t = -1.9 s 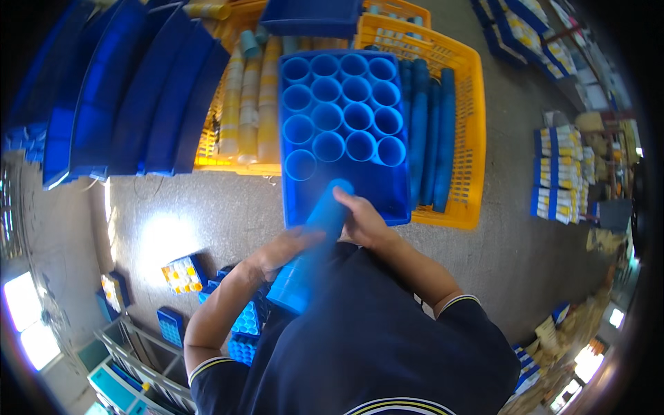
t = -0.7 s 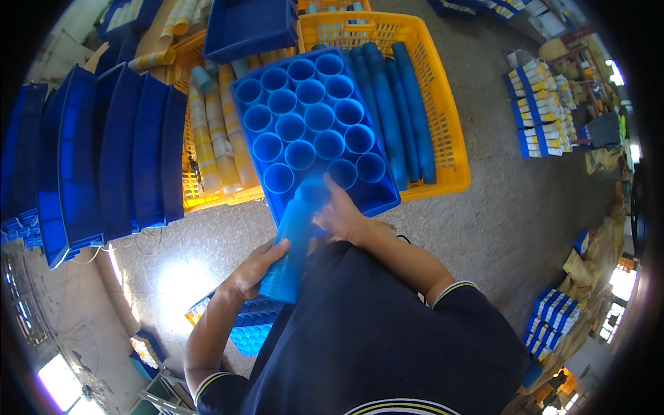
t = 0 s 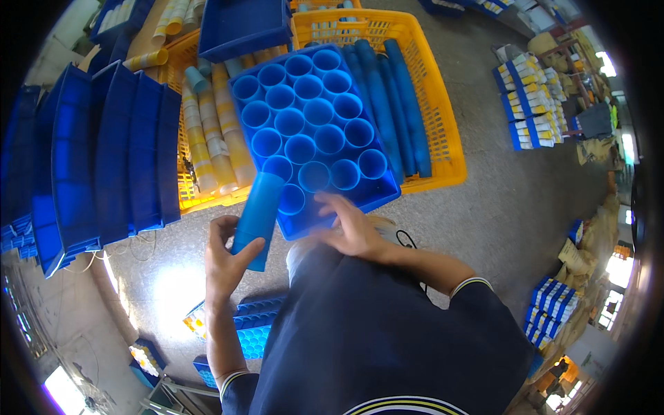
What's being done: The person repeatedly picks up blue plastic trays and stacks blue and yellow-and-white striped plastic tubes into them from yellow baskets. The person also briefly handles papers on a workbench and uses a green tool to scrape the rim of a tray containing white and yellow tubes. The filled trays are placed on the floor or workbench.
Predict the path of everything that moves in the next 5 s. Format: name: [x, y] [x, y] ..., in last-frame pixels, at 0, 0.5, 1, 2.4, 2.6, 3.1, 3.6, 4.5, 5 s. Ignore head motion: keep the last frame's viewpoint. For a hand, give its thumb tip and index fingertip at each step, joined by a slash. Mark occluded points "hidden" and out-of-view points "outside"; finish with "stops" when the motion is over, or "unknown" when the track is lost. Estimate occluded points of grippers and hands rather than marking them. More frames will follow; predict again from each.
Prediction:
blue plastic tray: [313, 138] [313, 138] [313, 138] [313, 138] [315, 141] [303, 291] [348, 340] [327, 346] [327, 346]
stack of blue plastic cups: [257, 221] [265, 229] [304, 241] hidden hidden hidden hidden hidden hidden
left hand: [268, 244]/[242, 216] [245, 228]/[245, 211] [282, 232]/[281, 217] [283, 250]/[271, 242] [337, 210]/[330, 204] [301, 338]/[298, 334] [374, 333]/[379, 328] [348, 324]/[352, 325] [279, 282]/[284, 280]
right hand: [311, 225]/[312, 196] [354, 225]/[366, 183] [339, 241]/[335, 199] [322, 235]/[300, 207] [358, 128]/[359, 103] [328, 160]/[321, 142] [331, 236]/[318, 219] [367, 285]/[357, 275] [368, 153]/[372, 144]

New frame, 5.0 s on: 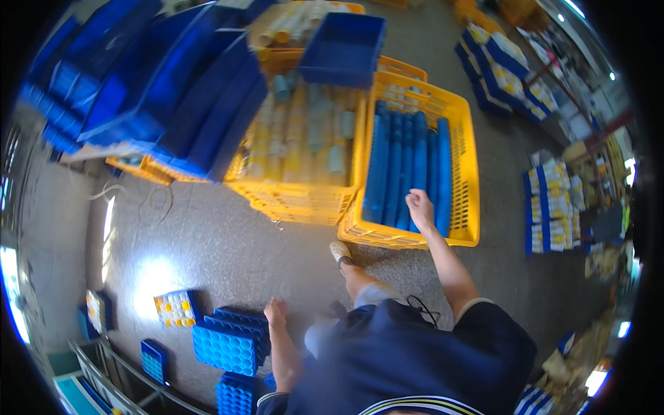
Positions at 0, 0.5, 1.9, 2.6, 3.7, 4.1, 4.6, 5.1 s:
blue plastic tray: [343, 49] [343, 49] [372, 170] stops
long stack of blue plastic cups: [378, 166] [377, 156] [416, 154] [340, 243] [372, 238] [341, 231] [351, 218] [332, 222]
left hand: [273, 298]/[277, 298] [276, 194]/[272, 191] [408, 234]/[401, 224] [346, 129]/[376, 140] [345, 135]/[366, 149] [331, 148]/[354, 161] [360, 147]/[379, 165] [331, 158]/[356, 177]
right hand: [404, 200]/[409, 195] [360, 204]/[380, 201] [433, 222]/[444, 201] [383, 129]/[361, 131] [370, 127]/[350, 146] [356, 134]/[335, 151] [389, 148]/[364, 159] [364, 146]/[340, 159]

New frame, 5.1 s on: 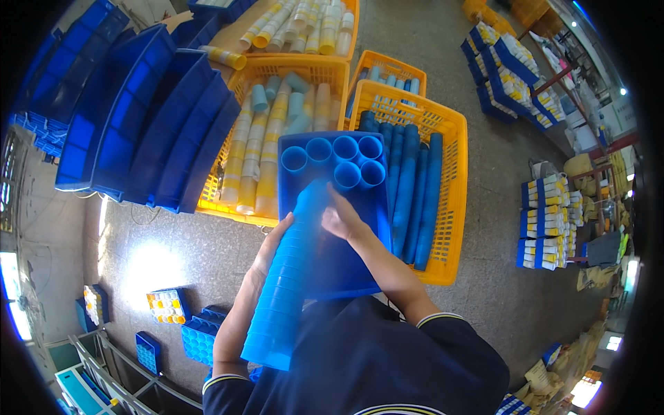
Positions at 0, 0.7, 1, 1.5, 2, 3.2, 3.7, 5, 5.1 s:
long stack of blue plastic cups: [288, 272] [297, 274] [296, 266] [286, 281] [303, 291] [297, 293] [306, 285] [288, 274] [288, 286]
left hand: [286, 213]/[315, 227] [302, 227]/[329, 240] [300, 230]/[319, 243] [279, 249]/[303, 260] [302, 260]/[322, 273] [290, 284]/[306, 291] [302, 276]/[310, 285] [263, 276]/[275, 261] [270, 283]/[283, 266]
right hand: [328, 190]/[307, 195] [368, 203]/[344, 208] [344, 209]/[322, 217] [313, 223]/[300, 228] [371, 225]/[346, 230] [328, 257]/[309, 263] [326, 263]/[309, 268] [343, 258]/[326, 259] [338, 282]/[338, 267]

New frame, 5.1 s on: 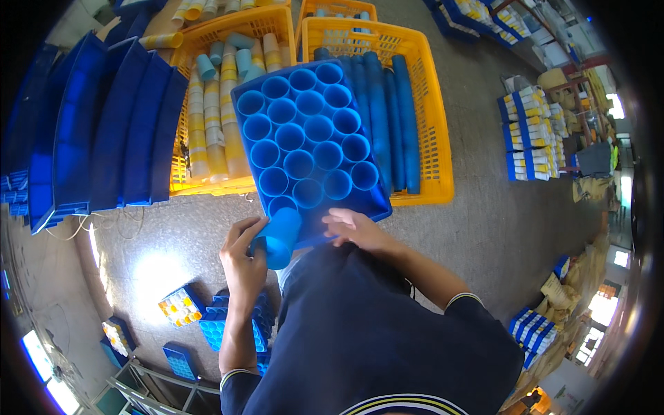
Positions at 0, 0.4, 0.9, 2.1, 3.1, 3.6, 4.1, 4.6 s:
stack of blue plastic cups: [378, 122] [378, 122] [376, 125] [390, 114] [312, 305] [291, 300] [271, 349] [276, 302]
left hand: [258, 241]/[266, 218] [337, 226]/[334, 215] [340, 232]/[336, 221] [416, 120]/[388, 130] [328, 307]/[304, 271] [293, 300]/[302, 276] [272, 348]/[285, 312] [274, 304]/[291, 287]
right hand: [330, 220]/[326, 206] [361, 218]/[375, 189] [368, 177]/[383, 171] [431, 199]/[452, 181] [352, 205]/[369, 173] [311, 256]/[290, 251] [376, 166]/[394, 133] [312, 254]/[292, 246]

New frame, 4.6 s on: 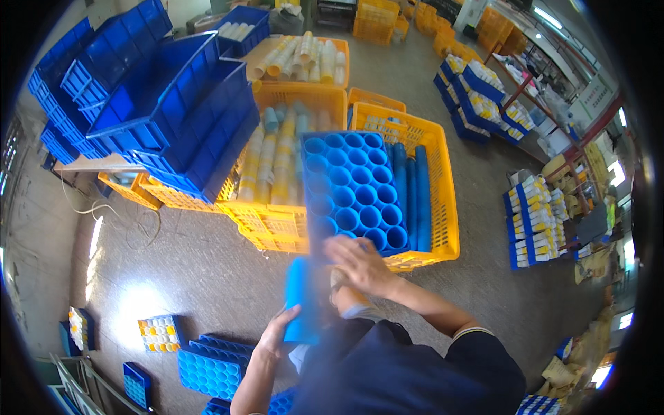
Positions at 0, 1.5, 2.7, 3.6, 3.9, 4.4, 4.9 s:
blue plastic tray: [354, 193] [353, 203] outside outside stops
stack of blue plastic cups: [302, 301] [411, 199] hidden hidden hidden hidden hidden
left hand: [297, 306]/[312, 303] [345, 249]/[346, 255] outside [234, 361]/[240, 359] [203, 359]/[209, 357] [129, 327]/[135, 328] [112, 327]/[116, 326]
right hand: [341, 270]/[330, 252] [409, 218]/[413, 190] [302, 337]/[301, 329] [233, 287]/[239, 280] [182, 261]/[186, 254] [124, 243]/[128, 241] [99, 254]/[102, 253]

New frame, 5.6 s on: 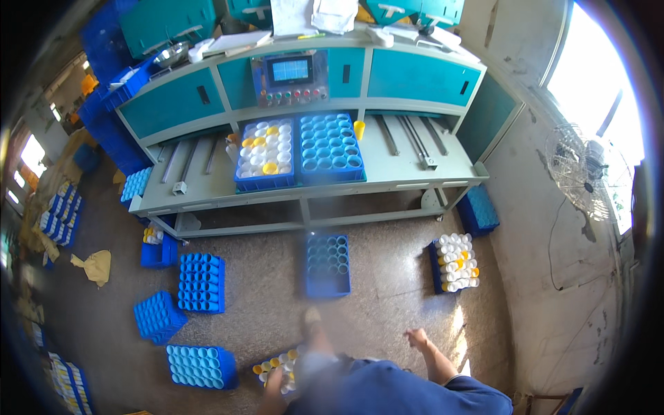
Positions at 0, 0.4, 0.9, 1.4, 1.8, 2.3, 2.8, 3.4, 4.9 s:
left hand: [280, 366]/[283, 370] [265, 274]/[264, 277] [285, 317]/[287, 321] [234, 226]/[223, 233] [254, 84]/[239, 76] [303, 31]/[292, 19] [303, 35]/[296, 37] stops
right hand: [406, 328]/[404, 332] [379, 215]/[370, 216] [404, 145]/[398, 151] [369, 87]/[362, 93] [347, 32]/[351, 31] [354, 31]/[361, 27] [351, 33]/[355, 36] stops

